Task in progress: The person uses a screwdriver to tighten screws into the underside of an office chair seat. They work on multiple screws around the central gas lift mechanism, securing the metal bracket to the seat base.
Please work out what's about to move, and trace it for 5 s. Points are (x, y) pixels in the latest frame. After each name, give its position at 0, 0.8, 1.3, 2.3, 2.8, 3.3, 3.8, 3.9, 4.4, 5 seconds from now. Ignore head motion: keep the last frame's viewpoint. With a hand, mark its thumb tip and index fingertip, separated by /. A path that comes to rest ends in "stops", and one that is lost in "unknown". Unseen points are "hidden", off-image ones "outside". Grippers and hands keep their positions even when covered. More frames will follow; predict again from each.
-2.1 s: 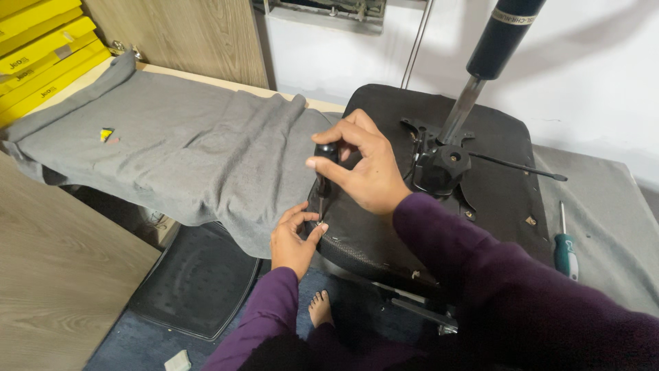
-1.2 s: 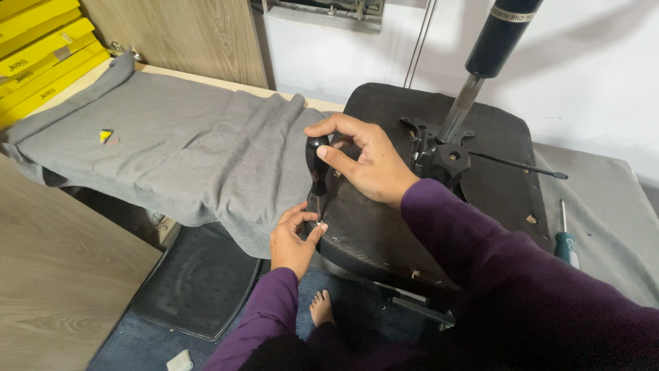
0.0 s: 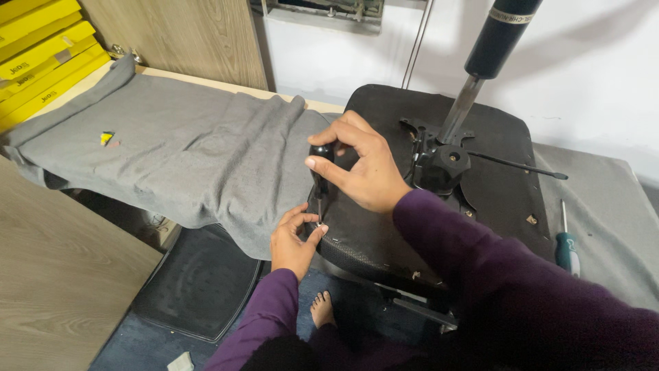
right hand: (313, 165)/(314, 148) (322, 159)/(312, 139) (309, 168)/(317, 147) (327, 158)/(314, 137) (317, 162)/(309, 140) (311, 166)/(317, 149) (319, 160)/(325, 145) (318, 162)/(324, 146) stops

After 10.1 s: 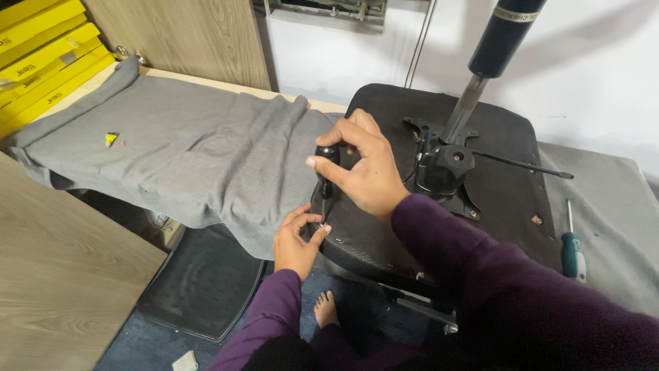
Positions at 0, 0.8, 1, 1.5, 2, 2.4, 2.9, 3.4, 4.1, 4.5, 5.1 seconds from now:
right hand: (314, 165)/(325, 150) (317, 164)/(314, 147) (319, 163)/(311, 145) (313, 170)/(321, 152) (309, 169)/(315, 152) (327, 157)/(324, 141) (314, 167)/(323, 154) (320, 163)/(326, 147) (309, 171)/(312, 155) (327, 150)/(321, 136) (321, 160)/(328, 147)

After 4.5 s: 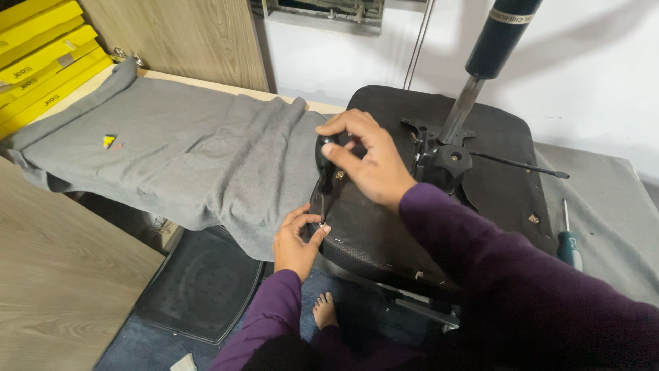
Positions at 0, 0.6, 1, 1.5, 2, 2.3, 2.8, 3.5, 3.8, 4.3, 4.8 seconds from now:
right hand: (325, 151)/(319, 137) (319, 161)/(326, 147) (309, 167)/(310, 152) (319, 152)/(315, 141) (311, 160)/(314, 146) (321, 154)/(310, 137) (320, 159)/(323, 141) (320, 162)/(324, 144) (319, 156)/(308, 136) (321, 157)/(320, 142) (313, 165)/(315, 149)

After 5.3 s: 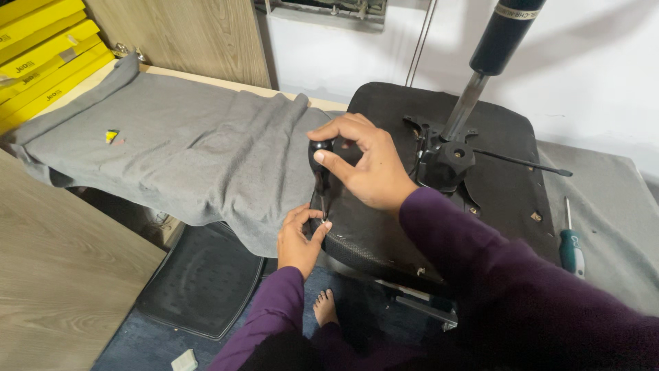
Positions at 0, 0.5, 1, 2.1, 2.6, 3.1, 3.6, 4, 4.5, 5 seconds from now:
right hand: (317, 159)/(312, 141) (328, 159)/(317, 142) (323, 159)/(331, 143) (321, 152)/(313, 137) (318, 158)/(319, 146) (322, 154)/(332, 143) (321, 156)/(320, 141) (324, 153)/(325, 139) (318, 162)/(325, 142) (322, 157)/(313, 138)

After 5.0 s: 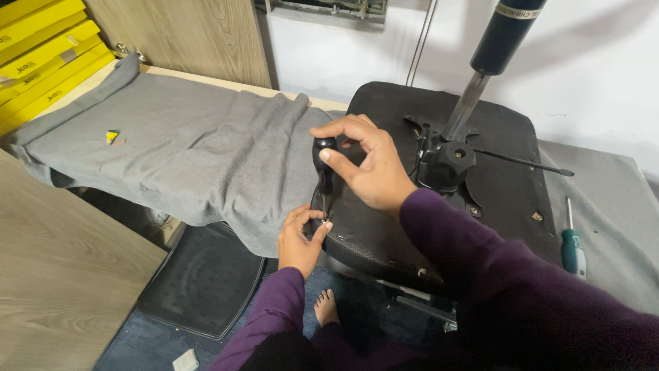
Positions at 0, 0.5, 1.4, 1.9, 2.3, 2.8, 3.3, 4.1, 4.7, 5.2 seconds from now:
black-handled screwdriver: (324, 175) (324, 177) (327, 174) (327, 176) (328, 181) (329, 175) (325, 177) (331, 177) (385, 126) (394, 150)
left hand: (330, 225)/(323, 216) (330, 224)/(323, 215) (329, 225)/(323, 215) (330, 225)/(323, 215) (330, 225)/(325, 216) (330, 225)/(323, 216) (330, 225)/(324, 215) (330, 225)/(323, 215) (328, 225)/(321, 213) (347, 210)/(347, 198)
right hand: (323, 157)/(314, 137) (320, 162)/(315, 142) (328, 153)/(326, 136) (324, 159)/(325, 141) (318, 164)/(325, 151) (325, 158)/(326, 140) (324, 163)/(322, 143) (320, 170)/(330, 140) (387, 122)/(410, 88) (397, 161)/(427, 148)

